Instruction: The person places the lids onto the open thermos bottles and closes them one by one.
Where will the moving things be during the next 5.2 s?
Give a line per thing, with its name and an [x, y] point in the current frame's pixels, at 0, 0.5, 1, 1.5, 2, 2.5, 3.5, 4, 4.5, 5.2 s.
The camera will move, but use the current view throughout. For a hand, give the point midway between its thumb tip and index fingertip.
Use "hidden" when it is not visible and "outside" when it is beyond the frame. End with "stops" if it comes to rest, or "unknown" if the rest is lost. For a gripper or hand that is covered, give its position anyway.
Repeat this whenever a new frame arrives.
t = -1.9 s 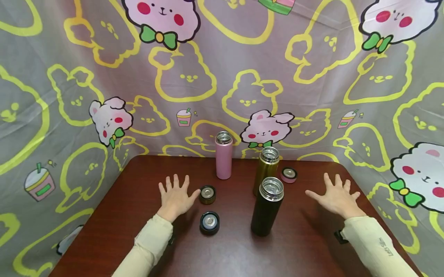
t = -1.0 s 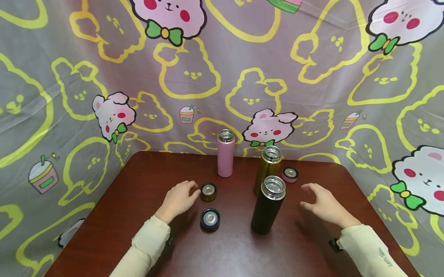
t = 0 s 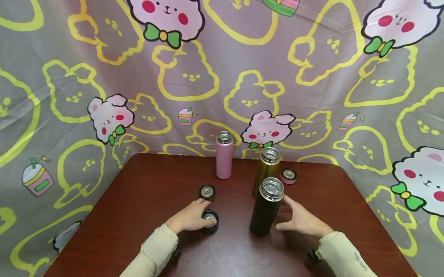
black thermos lid: [210, 222] [211, 221] [212, 223] [211, 222] [213, 210] [219, 199] [223, 191] [229, 191] stops
left hand: [213, 212] [215, 217] [214, 224] [212, 226] [215, 211] [222, 199] [227, 191] [231, 190] [232, 192] [234, 191]
right hand: [275, 209] [266, 212] [264, 213] stops

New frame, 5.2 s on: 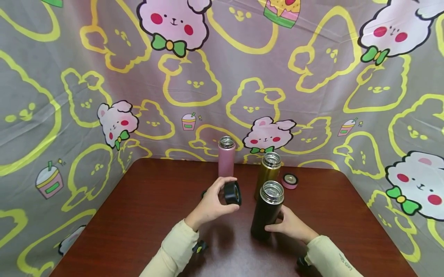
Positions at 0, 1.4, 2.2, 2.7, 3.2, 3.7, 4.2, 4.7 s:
black thermos lid: [232, 193] [246, 184] [258, 180] [266, 183] [269, 185] stops
left hand: [237, 193] [247, 183] [260, 180] [268, 182] [271, 184] stops

